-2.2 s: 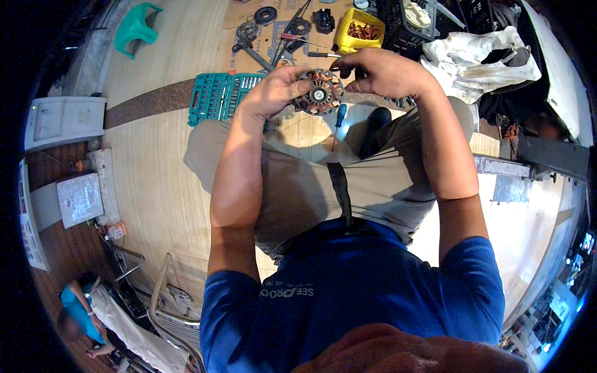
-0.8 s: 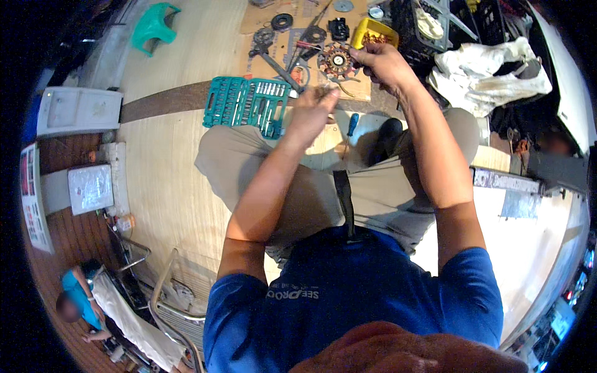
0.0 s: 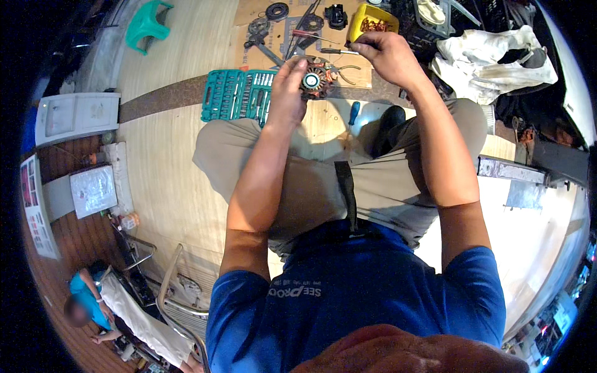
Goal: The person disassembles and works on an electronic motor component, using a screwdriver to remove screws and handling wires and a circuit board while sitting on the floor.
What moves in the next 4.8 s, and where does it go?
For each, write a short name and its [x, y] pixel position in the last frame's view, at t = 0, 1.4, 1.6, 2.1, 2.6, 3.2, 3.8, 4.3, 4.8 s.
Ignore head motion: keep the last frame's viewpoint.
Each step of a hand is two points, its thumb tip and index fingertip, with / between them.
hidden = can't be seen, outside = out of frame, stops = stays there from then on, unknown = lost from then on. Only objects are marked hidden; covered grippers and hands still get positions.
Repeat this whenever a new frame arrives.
round motor rotor with copper windings: [314, 79] [263, 75] [282, 73] [306, 74] [304, 81] [294, 77] [294, 78] [307, 86] [302, 80]
thin strand of copper wire: [343, 48] hidden hidden hidden [349, 73] hidden hidden [337, 57] hidden
left hand: [305, 63]/[308, 59] [250, 60]/[261, 60] [262, 57]/[273, 57] [286, 56]/[292, 57] [295, 58]/[302, 58] [284, 56]/[295, 55] [281, 61]/[288, 60] [293, 64]/[298, 62] [294, 57]/[297, 55]
right hand: [356, 47]/[358, 43] [515, 150]/[518, 146] [507, 188]/[510, 183] [331, 87]/[328, 67] [358, 80]/[361, 78] [440, 91]/[446, 91] [472, 124]/[486, 94] [351, 65]/[350, 58] [389, 29]/[389, 24]

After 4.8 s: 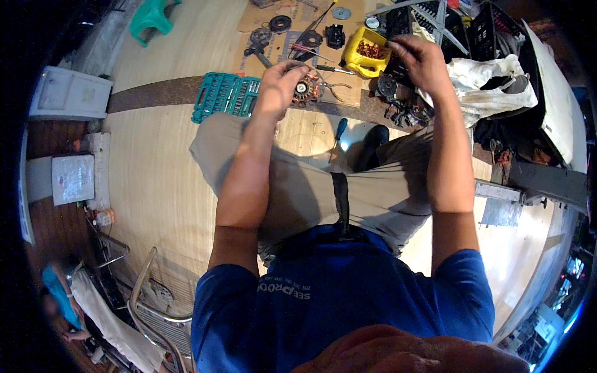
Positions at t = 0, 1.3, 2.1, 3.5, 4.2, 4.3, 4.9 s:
round motor rotor with copper windings: [305, 89] [306, 91] [299, 88] [298, 91] [293, 85] [301, 92] [295, 83]
left hand: [302, 66]/[303, 65] [297, 71]/[300, 70] [301, 67]/[307, 69] [293, 70]/[294, 70] [288, 67]/[293, 68] [301, 70]/[306, 71] [289, 67]/[297, 70]
right hand: [391, 52]/[390, 47] [336, 88]/[339, 85] [452, 86]/[454, 83] [342, 130]/[340, 124] [420, 72]/[419, 65] [428, 64]/[429, 58] [465, 117]/[466, 113]

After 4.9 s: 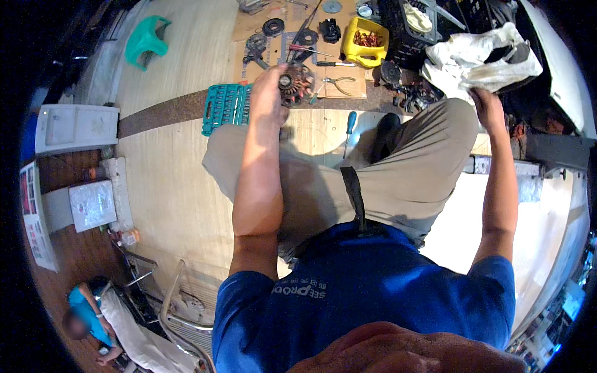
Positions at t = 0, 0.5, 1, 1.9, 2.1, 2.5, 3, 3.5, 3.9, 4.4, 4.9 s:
round motor rotor with copper windings: [294, 84] [268, 77] [207, 92] [232, 78] [234, 88] [271, 76] [273, 75] [252, 71] [273, 78] [292, 85] [287, 87]
left hand: [285, 69]/[294, 71] [234, 75]/[247, 70] [201, 79]/[211, 71] [212, 66]/[224, 62] [219, 76]/[226, 73] [251, 60]/[253, 58] [263, 64]/[264, 60] [239, 65]/[252, 61] [252, 64]/[257, 62] [281, 68]/[282, 66] [274, 70]/[276, 68]
right hand: [473, 95]/[473, 90] [550, 187]/[550, 189] [554, 187]/[553, 196] [564, 180]/[567, 182] [565, 147]/[571, 141] [293, 81]/[299, 68] [330, 99]/[330, 96] [362, 71]/[366, 70] [473, 119]/[472, 108] [316, 84]/[317, 76] [341, 75]/[336, 74]

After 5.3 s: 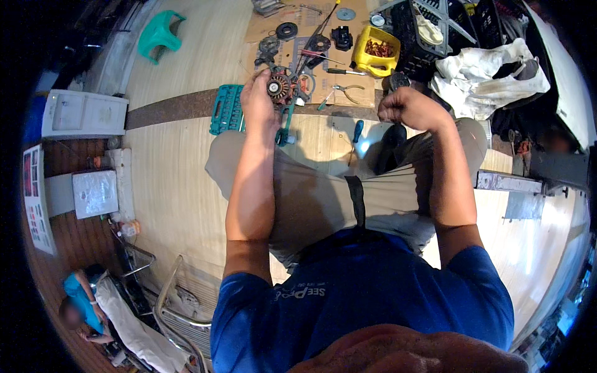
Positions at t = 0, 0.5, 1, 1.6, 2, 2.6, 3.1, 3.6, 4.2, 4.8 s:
round motor rotor with copper windings: [279, 88] [297, 87] [289, 89] [292, 93] [275, 85] [267, 88] [302, 112] [285, 87] [294, 88] [301, 92]
thin strand of copper wire: hidden hidden hidden [372, 68] hidden hidden hidden hidden hidden [323, 90]
left hand: [266, 72]/[275, 70] [280, 70]/[285, 67] [275, 71]/[282, 70] [284, 73]/[293, 73] [266, 66]/[277, 65] [257, 70]/[265, 67] [307, 88]/[313, 90] [274, 70]/[282, 69] [279, 69]/[284, 66] [289, 73]/[292, 72]
right hand: [382, 118]/[384, 115] [321, 99]/[320, 83] [349, 118]/[348, 116] [383, 74]/[383, 69] [408, 95]/[410, 91] [436, 111]/[436, 107] [463, 92]/[464, 89] [487, 155]/[487, 157] [356, 99]/[351, 75] [338, 90]/[336, 84]

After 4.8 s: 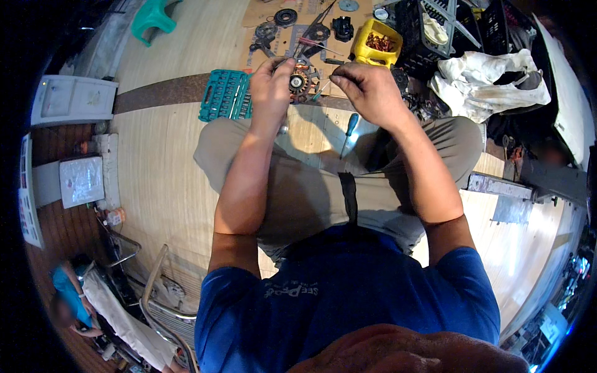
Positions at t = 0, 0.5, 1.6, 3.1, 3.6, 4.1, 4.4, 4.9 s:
round motor rotor with copper windings: [301, 81] [297, 80] [313, 102] [310, 108] [311, 105] stops
pliers with yellowish handles: [343, 83] [343, 83] [337, 55] [324, 106] [323, 104] stops
left hand: [291, 60]/[293, 59] [295, 66]/[303, 69] [308, 92]/[308, 92] [314, 97]/[310, 97] [313, 93]/[307, 93] [315, 91]/[305, 92] [317, 90]/[310, 91] [317, 90]/[312, 92]
right hand: [342, 83]/[340, 76] [333, 59]/[335, 65] [341, 59]/[348, 55] [331, 117]/[337, 110] [328, 112]/[333, 103] [322, 106]/[329, 100] [321, 106]/[329, 100] [325, 105]/[329, 105]

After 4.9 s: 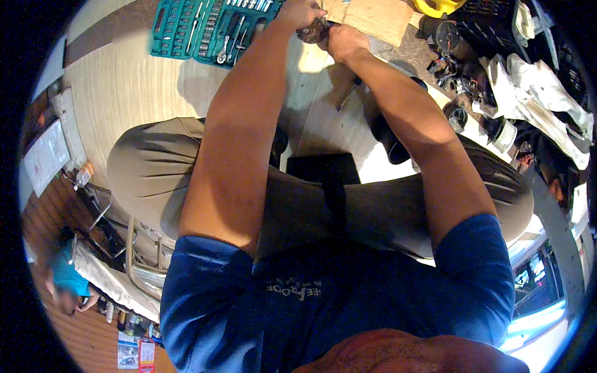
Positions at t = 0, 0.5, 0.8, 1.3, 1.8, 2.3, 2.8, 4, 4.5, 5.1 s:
pliers with yellowish handles: [329, 34] [356, 38] [356, 38] [356, 38] [356, 38] [356, 38] [356, 38] [356, 38] [356, 38] hidden
thin strand of copper wire: hidden hidden hidden hidden [418, 8] [434, 15] outside outside outside hidden
left hand: [319, 13]/[312, 14] outside outside [404, 31]/[402, 34] outside [406, 17]/[422, 23] outside outside outside outside
right hand: [329, 39]/[334, 37] [342, 7]/outside outside [466, 29]/outside [423, 31]/[413, 1] [477, 33]/outside [421, 68]/[417, 39] outside outside outside

